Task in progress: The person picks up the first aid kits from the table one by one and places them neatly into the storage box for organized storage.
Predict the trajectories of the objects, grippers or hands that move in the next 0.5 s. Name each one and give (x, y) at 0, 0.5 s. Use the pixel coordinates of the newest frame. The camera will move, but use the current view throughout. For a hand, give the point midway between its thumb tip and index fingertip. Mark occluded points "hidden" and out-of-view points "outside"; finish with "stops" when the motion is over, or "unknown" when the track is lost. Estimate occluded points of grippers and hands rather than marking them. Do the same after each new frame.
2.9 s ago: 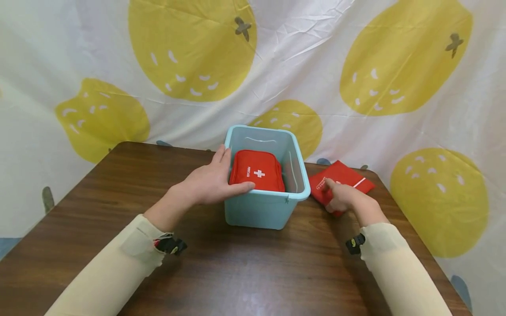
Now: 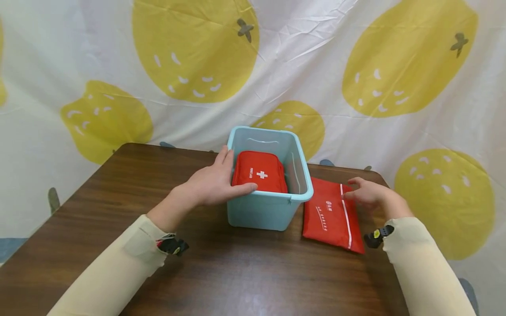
right hand: (344, 187) (349, 197)

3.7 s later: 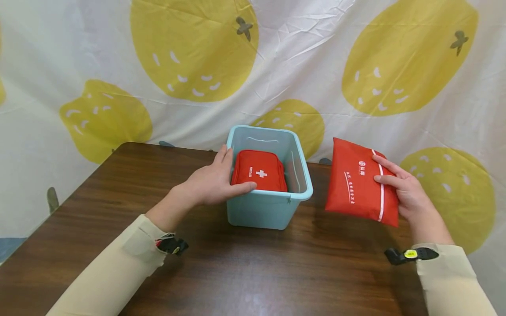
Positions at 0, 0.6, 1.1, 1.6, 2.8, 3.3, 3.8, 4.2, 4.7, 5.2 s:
flat red first aid pouch with white stripe: (361, 182) (366, 172) (358, 161) (338, 152) (296, 127) (281, 120) (273, 118) (270, 134) (263, 155) (262, 159)
right hand: (370, 164) (376, 152) (369, 142) (352, 133) (311, 109) (297, 103) (293, 102) (281, 113) (271, 136) (269, 150)

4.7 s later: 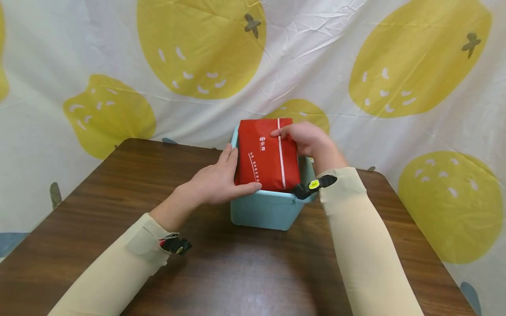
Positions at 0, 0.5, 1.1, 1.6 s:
flat red first aid pouch with white stripe: (268, 154) (267, 159) (267, 164) (269, 167)
right hand: (276, 135) (274, 150) (283, 144) (289, 137)

